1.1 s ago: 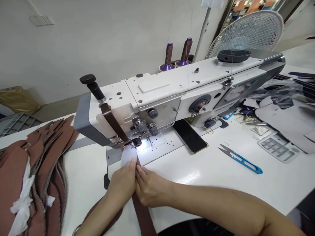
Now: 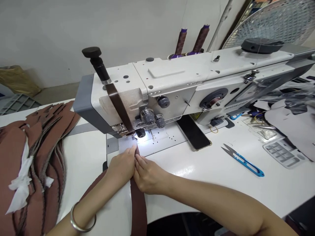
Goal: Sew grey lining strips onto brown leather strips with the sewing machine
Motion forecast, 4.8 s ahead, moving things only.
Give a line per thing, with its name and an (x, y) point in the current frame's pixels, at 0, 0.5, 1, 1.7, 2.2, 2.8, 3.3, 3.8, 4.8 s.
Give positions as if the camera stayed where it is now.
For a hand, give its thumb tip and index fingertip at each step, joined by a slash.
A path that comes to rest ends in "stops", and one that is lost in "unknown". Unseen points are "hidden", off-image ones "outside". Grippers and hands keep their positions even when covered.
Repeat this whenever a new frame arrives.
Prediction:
brown leather strip: (138, 203) (135, 205) (130, 201) (130, 195) (128, 192) (132, 175) (137, 154) (136, 150) (137, 148)
grey lining strip: (127, 146) (127, 145) (127, 145) (128, 143) (128, 143) (128, 142) (128, 143) (128, 141) (130, 140)
left hand: (132, 155)/(135, 146) (131, 155)/(135, 147) (131, 156)/(135, 146) (131, 156)/(135, 147) (130, 157)/(134, 147) (131, 155)/(133, 150) (131, 156)/(134, 155) (133, 149)/(135, 152) (132, 149)/(134, 151)
right hand: (137, 172)/(132, 164) (136, 174)/(132, 166) (135, 179)/(132, 170) (134, 179)/(130, 169) (133, 181)/(131, 170) (131, 178)/(131, 169) (132, 177)/(129, 173) (132, 170)/(130, 166) (135, 166)/(133, 162)

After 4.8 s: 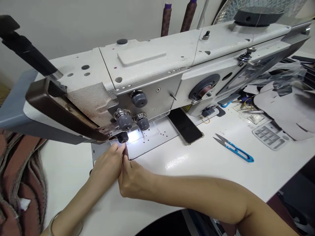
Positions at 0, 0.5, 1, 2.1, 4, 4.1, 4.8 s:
brown leather strip: (125, 151) (125, 150) (125, 150) (122, 160) (118, 144) (112, 149) (66, 189)
grey lining strip: (116, 144) (116, 144) (120, 145) hidden (119, 143) (114, 146) (78, 169)
left hand: (120, 153)/(123, 154) (118, 154)/(123, 157) (118, 153)/(124, 149) (117, 149)/(122, 152) (106, 141)/(115, 139) unknown
right hand: (123, 173)/(122, 168) (124, 167)/(118, 159) (125, 167)/(120, 158) (127, 158)/(123, 153) (123, 158)/(122, 150) (123, 158)/(122, 149) (116, 175)/(105, 165)

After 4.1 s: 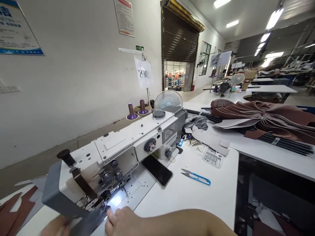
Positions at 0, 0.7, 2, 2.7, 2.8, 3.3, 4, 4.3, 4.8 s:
brown leather strip: (95, 227) outside outside outside outside outside outside outside outside
grey lining strip: (98, 220) outside outside outside outside outside outside outside outside
right hand: (108, 235)/(106, 222) outside outside outside outside outside outside outside outside

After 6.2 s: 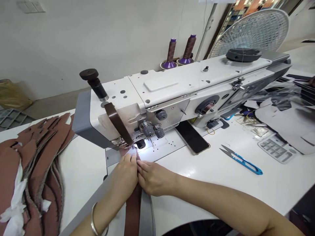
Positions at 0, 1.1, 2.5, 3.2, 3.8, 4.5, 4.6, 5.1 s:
brown leather strip: (133, 210) (127, 210) (129, 209) (132, 206) (146, 205) (142, 202) (140, 200) (135, 189)
grey lining strip: (147, 213) (140, 214) (138, 216) (140, 214) hidden hidden hidden hidden
grey lining strip: (91, 206) (108, 213) (112, 215) (118, 212) (121, 207) (123, 198) (123, 196) (124, 153)
left hand: (131, 166)/(137, 164) (130, 164)/(135, 158) (132, 167)/(137, 154) (132, 168)/(137, 157) (132, 168)/(137, 156) (131, 167)/(139, 163) (131, 167)/(138, 162) (130, 164)/(136, 155)

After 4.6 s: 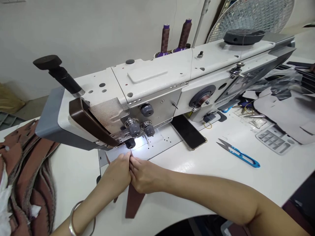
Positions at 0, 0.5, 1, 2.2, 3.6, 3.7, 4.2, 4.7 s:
brown leather strip: (134, 199) (129, 189) (128, 180) (131, 158) (124, 154) stops
grey lining strip: (116, 197) (117, 153) (123, 155) (126, 153) (127, 148) stops
left hand: (124, 166)/(132, 160) (123, 163)/(130, 153) (120, 164)/(127, 163) (123, 157)/(130, 154) (122, 153)/(126, 150) (121, 152)/(126, 150) (119, 150)/(124, 149) (122, 152)/(126, 150)
right hand: (130, 174)/(131, 172) (128, 173)/(128, 167) (131, 176)/(129, 170) (130, 178)/(127, 173) (127, 175)/(120, 162) stops

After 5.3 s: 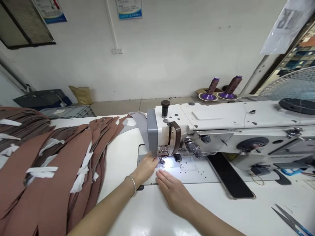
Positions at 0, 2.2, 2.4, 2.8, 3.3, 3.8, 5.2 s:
brown leather strip: (66, 177) (66, 177) (66, 177) (64, 177) (66, 176) (67, 165) hidden

